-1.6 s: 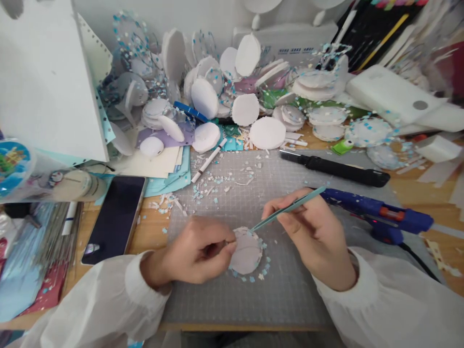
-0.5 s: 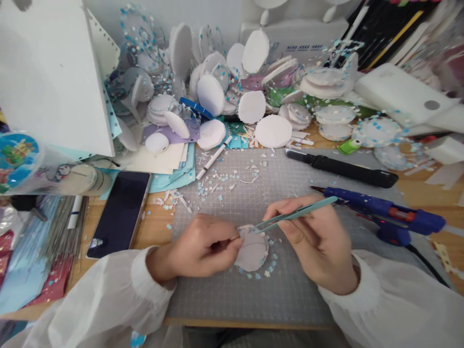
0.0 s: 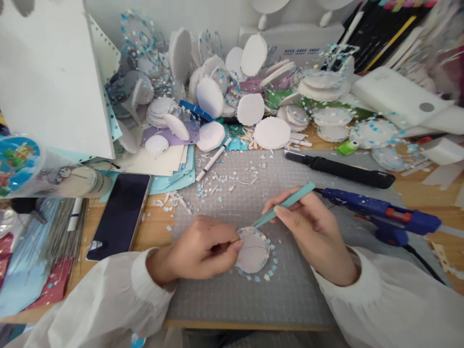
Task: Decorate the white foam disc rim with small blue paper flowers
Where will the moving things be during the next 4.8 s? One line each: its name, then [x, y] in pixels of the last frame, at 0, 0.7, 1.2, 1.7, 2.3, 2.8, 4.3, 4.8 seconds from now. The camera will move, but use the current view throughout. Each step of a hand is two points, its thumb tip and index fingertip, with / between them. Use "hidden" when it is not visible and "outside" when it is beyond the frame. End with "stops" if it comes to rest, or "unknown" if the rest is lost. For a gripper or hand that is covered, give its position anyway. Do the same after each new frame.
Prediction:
teal tweezers: [285, 205] [280, 206] [279, 207] [285, 206] [295, 193] [294, 193] [273, 219] [275, 225]
white foam disc with blue flower rim: [253, 251] [253, 253] [253, 253] [256, 254] [251, 263] stops
left hand: [240, 246]/[225, 260] [239, 246]/[227, 261] [240, 246]/[227, 261] [239, 245]/[227, 259] [241, 253]/[224, 265] [241, 250]/[223, 264] [233, 227]/[221, 229] [231, 231]/[218, 233]
right hand: [279, 209]/[280, 204] [274, 208]/[272, 205] [273, 209]/[272, 206] [282, 205]/[282, 202] [293, 198]/[298, 190] [294, 192]/[295, 192] [278, 223]/[281, 227] [281, 231]/[281, 238]

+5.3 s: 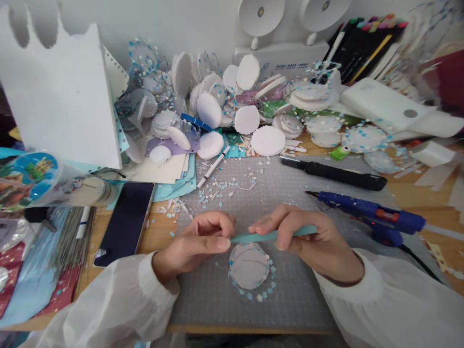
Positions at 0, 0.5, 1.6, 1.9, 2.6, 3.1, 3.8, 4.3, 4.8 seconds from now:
teal tweezers: [273, 235] [275, 240] [275, 221] [272, 221] [273, 215] [269, 216] [265, 217] [279, 206] [279, 206]
left hand: [229, 245]/[218, 245] [221, 258]/[211, 254] [235, 224]/[229, 231] [230, 223]/[226, 233] [238, 234]/[238, 224] [242, 237]/[231, 234] [240, 237]/[226, 238] [227, 228]/[222, 234] [205, 206]/[199, 254]
right hand: [282, 241]/[277, 251] [294, 240]/[293, 248] [279, 225]/[277, 226] [279, 221]/[279, 221] [283, 216]/[285, 214] [278, 217]/[280, 214] [274, 218]/[275, 212] [289, 194]/[285, 195] [288, 192]/[285, 193]

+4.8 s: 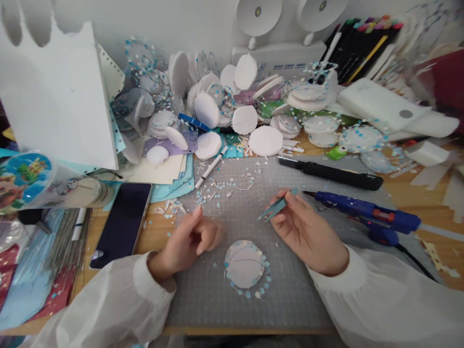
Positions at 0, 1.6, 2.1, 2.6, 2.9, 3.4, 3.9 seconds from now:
teal tweezers: [277, 207] [293, 237] [285, 243] [285, 244] [284, 247] [291, 224] [289, 207]
white foam disc with blue flower rim: [245, 265] [245, 265] [250, 269] [244, 261] [242, 257] [244, 253] [247, 260]
left hand: [202, 207]/[197, 255] [49, 323]/[47, 316] outside/[131, 325] [256, 291]/[238, 236] [255, 281]/[239, 239] [259, 284]/[242, 230] [159, 207]/[160, 197]
right hand: [285, 192]/[283, 194] [284, 215]/[281, 230] [274, 219]/[274, 233] [271, 218]/[273, 235] [269, 218]/[272, 239] [288, 197]/[281, 216] [275, 211]/[274, 203]

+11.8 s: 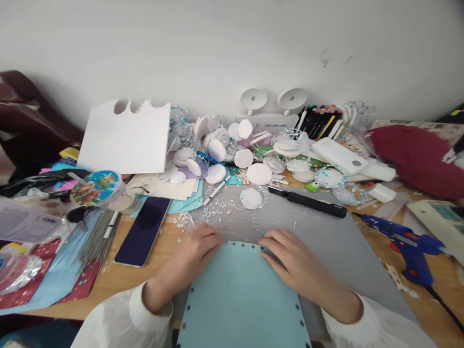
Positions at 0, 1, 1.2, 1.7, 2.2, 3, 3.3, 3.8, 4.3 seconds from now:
light blue paper sheet with punched edges: [244, 302] [243, 303] [239, 303] [237, 308] [244, 313] [252, 326] [256, 326] [251, 317] [251, 318]
left hand: [220, 243]/[227, 248] [221, 257]/[228, 253] [222, 260]/[229, 253] [214, 269]/[226, 258] [234, 294]/[228, 254] [255, 298]/[244, 253] [252, 297]/[243, 255] [256, 304]/[253, 265] [231, 290]/[225, 253]
right hand: [265, 252]/[259, 250] [260, 262]/[249, 257] [262, 265]/[248, 257] [263, 266]/[250, 259] [274, 290]/[252, 262] [292, 302]/[274, 269] [292, 303]/[275, 270] [270, 303]/[254, 272] [269, 303]/[255, 271]

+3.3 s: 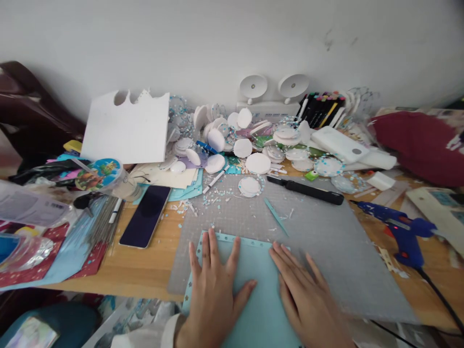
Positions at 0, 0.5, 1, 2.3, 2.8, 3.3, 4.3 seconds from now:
light blue paper sheet with punched edges: [250, 300] [244, 291] [244, 292] [239, 298] stops
black utility knife: [307, 189] [307, 189] [307, 189] [307, 189] [299, 189] [330, 211] [323, 266]
left hand: [247, 275]/[239, 238] [250, 281]/[248, 247] [227, 269]/[222, 236] [253, 286]/[250, 242] [239, 293]/[242, 250] [237, 284]/[238, 247] [235, 278]/[241, 243]
right hand: [284, 280]/[269, 251] [263, 281]/[249, 253] [263, 281]/[250, 252] [295, 286]/[285, 258] [302, 194]/[305, 181] [334, 224]/[325, 197] [356, 278]/[309, 251]

